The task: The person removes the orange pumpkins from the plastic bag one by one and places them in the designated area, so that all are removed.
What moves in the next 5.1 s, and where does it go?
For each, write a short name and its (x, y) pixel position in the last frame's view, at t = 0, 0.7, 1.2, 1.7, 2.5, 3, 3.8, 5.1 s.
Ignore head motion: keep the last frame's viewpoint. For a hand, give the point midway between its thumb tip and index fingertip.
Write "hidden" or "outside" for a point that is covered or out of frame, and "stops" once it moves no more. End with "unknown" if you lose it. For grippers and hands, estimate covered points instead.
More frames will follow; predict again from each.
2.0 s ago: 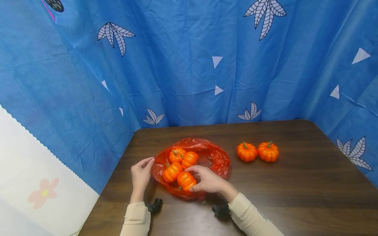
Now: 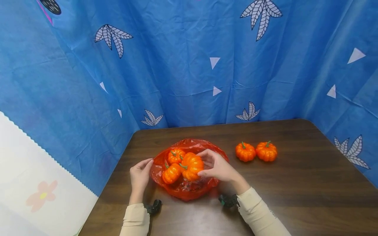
small orange pumpkin: (192, 167) (202, 159) (211, 152) (218, 148) (232, 141) (239, 139) (249, 138) (267, 138)
right hand: (197, 166) (208, 159) (216, 151) (224, 146) (238, 140) (244, 137) (256, 137) (275, 135)

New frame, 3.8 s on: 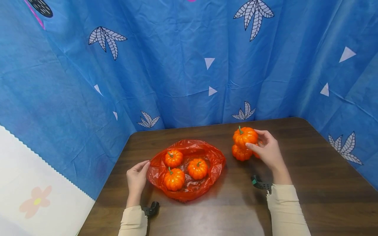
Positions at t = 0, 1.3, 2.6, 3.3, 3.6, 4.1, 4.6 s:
small orange pumpkin: (245, 138) (263, 137) (284, 138) (287, 143) (288, 144) stops
right hand: (251, 136) (270, 134) (293, 138) (296, 142) (297, 144) (298, 145) (298, 147)

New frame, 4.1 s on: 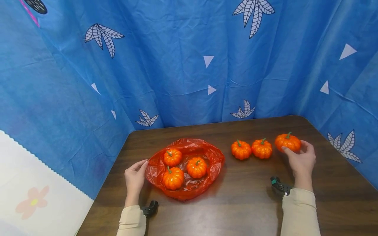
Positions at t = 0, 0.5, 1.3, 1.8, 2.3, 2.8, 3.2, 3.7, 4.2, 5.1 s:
right hand: (297, 143) (297, 146) (295, 150) (295, 151) (295, 150) (304, 147) (300, 139) (274, 132) (254, 131) (223, 141)

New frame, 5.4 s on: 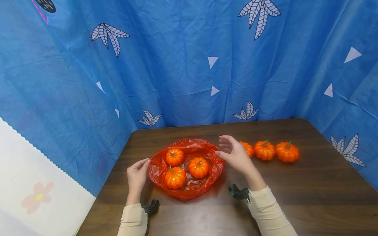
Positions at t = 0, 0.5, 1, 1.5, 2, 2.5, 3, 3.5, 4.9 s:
right hand: (218, 146) (208, 153) (204, 158) (204, 161) (202, 164) (201, 166) (201, 168) (201, 168) (203, 162)

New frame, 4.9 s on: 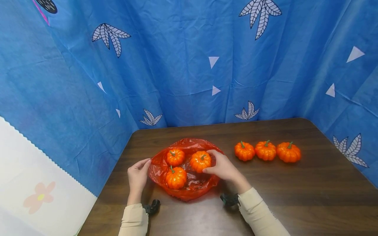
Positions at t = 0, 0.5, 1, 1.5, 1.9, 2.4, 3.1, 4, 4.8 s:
small orange pumpkin: (201, 161) (213, 156) (230, 154) (241, 159) (247, 164) (250, 169) stops
right hand: (204, 162) (217, 156) (234, 154) (246, 158) (252, 163) (254, 169) (255, 168) (260, 160) (222, 155)

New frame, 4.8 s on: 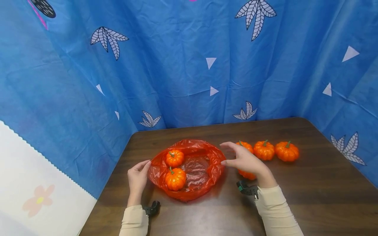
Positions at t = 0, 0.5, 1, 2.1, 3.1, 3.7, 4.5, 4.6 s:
small orange pumpkin: (175, 179) (175, 179) (175, 179) (175, 179) (175, 179) (176, 177) (181, 170) (181, 170)
right hand: (220, 156) (196, 165) (184, 170) (179, 178) (179, 179) (181, 176) (186, 170) (186, 169)

